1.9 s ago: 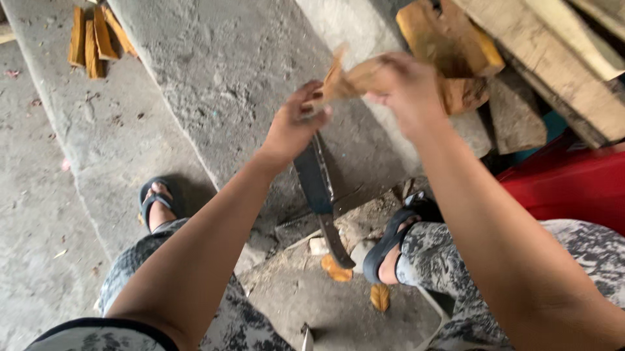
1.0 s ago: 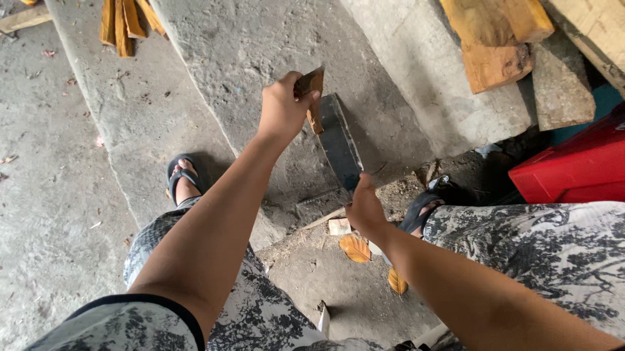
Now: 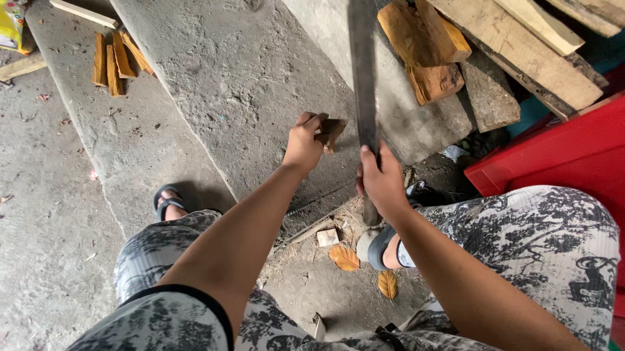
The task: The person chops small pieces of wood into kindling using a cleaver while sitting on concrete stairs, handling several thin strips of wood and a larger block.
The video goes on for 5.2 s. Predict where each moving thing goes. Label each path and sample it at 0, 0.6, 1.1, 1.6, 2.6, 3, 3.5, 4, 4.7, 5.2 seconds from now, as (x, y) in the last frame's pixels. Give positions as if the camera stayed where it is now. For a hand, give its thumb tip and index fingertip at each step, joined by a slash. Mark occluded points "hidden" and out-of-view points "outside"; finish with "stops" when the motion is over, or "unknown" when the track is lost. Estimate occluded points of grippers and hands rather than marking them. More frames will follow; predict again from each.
steel cleaver with dark handle: (366, 107) (350, 115) (358, 106) (350, 111) (370, 78) (336, 103) (349, 102) (374, 65) (337, 106) (354, 58)
orange-brown wood piece with splinter: (330, 132) (331, 130) (331, 134) (330, 120) (325, 119) (320, 117) (332, 125) (332, 59) (323, 120) (325, 56)
left hand: (321, 135)/(327, 115) (331, 130)/(323, 122) (327, 133)/(317, 130) (330, 121)/(328, 113) (325, 123)/(320, 112) (314, 122)/(315, 115) (291, 126)/(277, 110) (282, 135)/(273, 123) stops
right hand: (363, 150)/(359, 150) (354, 157)/(351, 168) (358, 144)/(354, 157) (351, 152)/(348, 162) (366, 115)/(361, 127) (342, 137)/(344, 149) (358, 116)/(365, 127) (369, 106)/(366, 119) (341, 141)/(344, 151) (356, 88)/(357, 100)

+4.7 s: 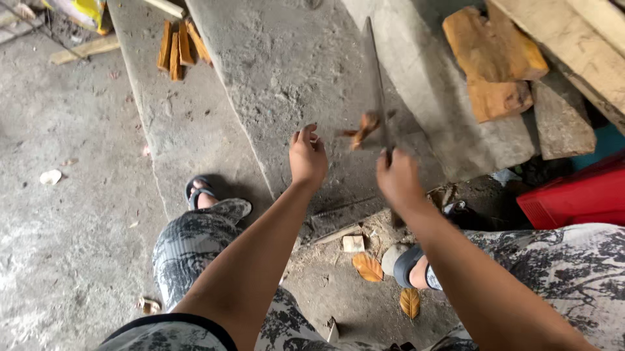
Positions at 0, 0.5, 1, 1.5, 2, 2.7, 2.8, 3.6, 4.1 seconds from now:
steel cleaver with dark handle: (381, 117) (411, 70) (403, 77) (372, 121) (397, 136) (380, 138) (392, 112) (377, 135) (395, 105)
orange-brown wood piece with splinter: (364, 129) (378, 66) (379, 78) (362, 125) (378, 138) (367, 138) (380, 112) (370, 144) (378, 94)
left hand: (317, 142)/(314, 128) (316, 141)/(314, 129) (326, 134)/(326, 124) (331, 131)/(329, 120) (336, 135)/(336, 126) (325, 133)/(328, 123) (328, 134)/(330, 123) (371, 124)/(356, 103) (343, 102)/(334, 93)
right hand: (379, 152)/(381, 163) (406, 102)/(404, 114) (400, 114)/(399, 131) (373, 148)/(383, 148) (394, 160)/(394, 177) (383, 162)/(382, 170) (394, 136)/(395, 144) (386, 158)/(383, 170) (393, 134)/(395, 137)

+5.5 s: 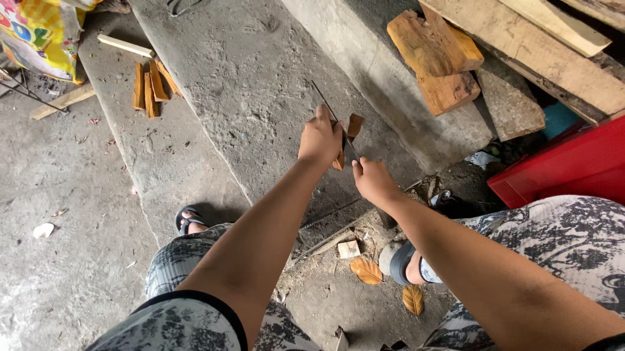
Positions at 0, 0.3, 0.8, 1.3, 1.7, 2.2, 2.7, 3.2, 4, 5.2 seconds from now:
steel cleaver with dark handle: (348, 146) (347, 152) (331, 130) (348, 138) (352, 114) (349, 157) (343, 156) (373, 165) (343, 146) (363, 133)
orange-brown wood piece with splinter: (340, 148) (336, 156) (322, 135) (334, 135) (342, 105) (338, 153) (333, 144) (312, 157) (330, 148) (336, 135)
left hand: (339, 124)/(325, 115) (337, 128)/(325, 125) (305, 99)/(298, 99) (310, 117)/(295, 98) (300, 119)/(289, 102) (343, 132)/(327, 123) (334, 141)/(323, 125) (308, 154)/(294, 150) (330, 144)/(316, 129) (340, 134)/(336, 125)
right hand: (354, 162)/(361, 172) (352, 165)/(359, 177) (345, 153)/(353, 166) (355, 166)/(361, 175) (351, 147)/(355, 149) (358, 186)/(362, 193) (349, 171)/(353, 180) (377, 176)/(376, 186) (350, 185)/(353, 192) (370, 173)/(370, 185)

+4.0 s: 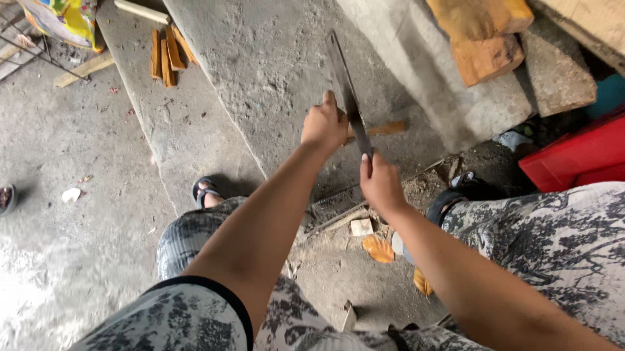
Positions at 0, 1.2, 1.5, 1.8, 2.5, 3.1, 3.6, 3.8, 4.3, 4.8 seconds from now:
steel cleaver with dark handle: (357, 122) (380, 107) (374, 104) (383, 95) (390, 105) (375, 101) (376, 87) (358, 89) (376, 80) (383, 63)
orange-brown wood piece with splinter: (344, 124) (351, 109) (356, 114) (362, 111) (360, 113) (361, 117) (359, 106) (350, 112) (365, 105) (376, 86)
left hand: (344, 119)/(330, 102) (355, 108)/(351, 98) (359, 112)/(359, 105) (362, 112)/(361, 101) (354, 114)/(359, 103) (356, 119)/(356, 111) (354, 120)/(348, 113) (339, 123)/(336, 119) (359, 100)/(358, 100) (352, 87)/(350, 74)
right hand: (363, 163)/(367, 170) (385, 150)/(385, 163) (385, 148)/(380, 157) (389, 139)/(391, 151) (390, 137)/(387, 148) (382, 143)/(385, 153) (385, 119)/(382, 131) (366, 124)/(373, 131) (383, 119)/(391, 134) (390, 97)/(393, 112)

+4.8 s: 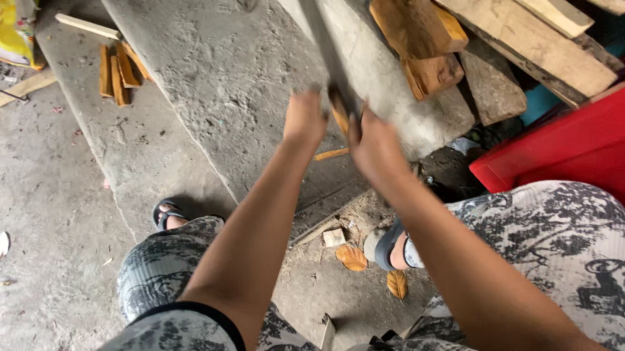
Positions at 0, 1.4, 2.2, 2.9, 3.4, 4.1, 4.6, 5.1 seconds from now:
steel cleaver with dark handle: (344, 88) (382, 102) (342, 121) (364, 119) (354, 98) (349, 116) (386, 11) (331, 136)
orange-brown wood piece with splinter: (339, 109) (356, 125) (338, 138) (338, 135) (325, 101) (328, 115) (359, 21) (315, 137)
left hand: (316, 109)/(314, 96) (309, 152)/(307, 146) (298, 143)/(297, 127) (290, 150)/(290, 137) (282, 149)/(278, 127) (285, 147)/(279, 122) (287, 146)/(282, 123) (289, 151)/(273, 126)
right hand: (353, 119)/(357, 133) (381, 135)/(380, 146) (352, 158)/(352, 172) (366, 143)/(366, 155) (352, 136)/(352, 144) (346, 133)/(351, 136) (379, 22)/(389, 7) (340, 154)/(343, 148)

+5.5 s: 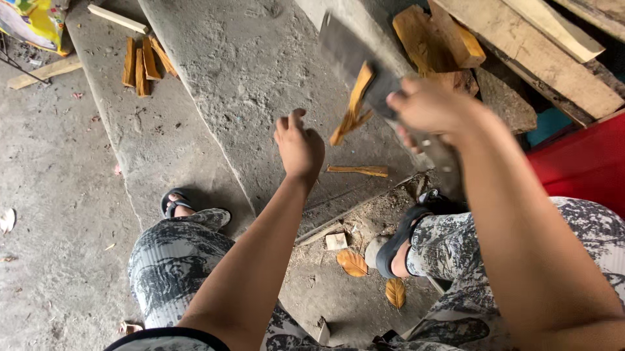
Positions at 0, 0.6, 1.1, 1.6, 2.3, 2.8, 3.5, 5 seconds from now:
steel cleaver with dark handle: (386, 95) (350, 106) (354, 137) (351, 135) (342, 141) (367, 147) (364, 158) (361, 158)
orange-brown wood piece with splinter: (353, 102) (336, 112) (349, 134) (345, 130) (345, 125) (353, 156) (349, 166) (328, 132)
left hand: (305, 135)/(302, 112) (307, 129)/(309, 119) (303, 133)/(301, 118) (309, 121)/(303, 111) (326, 126)/(325, 126) (318, 154)/(318, 152) (324, 177)/(323, 175) (304, 156)/(313, 159)
right hand: (389, 101)/(390, 97) (355, 118)/(361, 124) (355, 159)/(358, 159) (355, 147)/(360, 144) (346, 160)/(347, 154) (370, 165)/(371, 178) (363, 174)/(364, 181) (367, 175)/(365, 176)

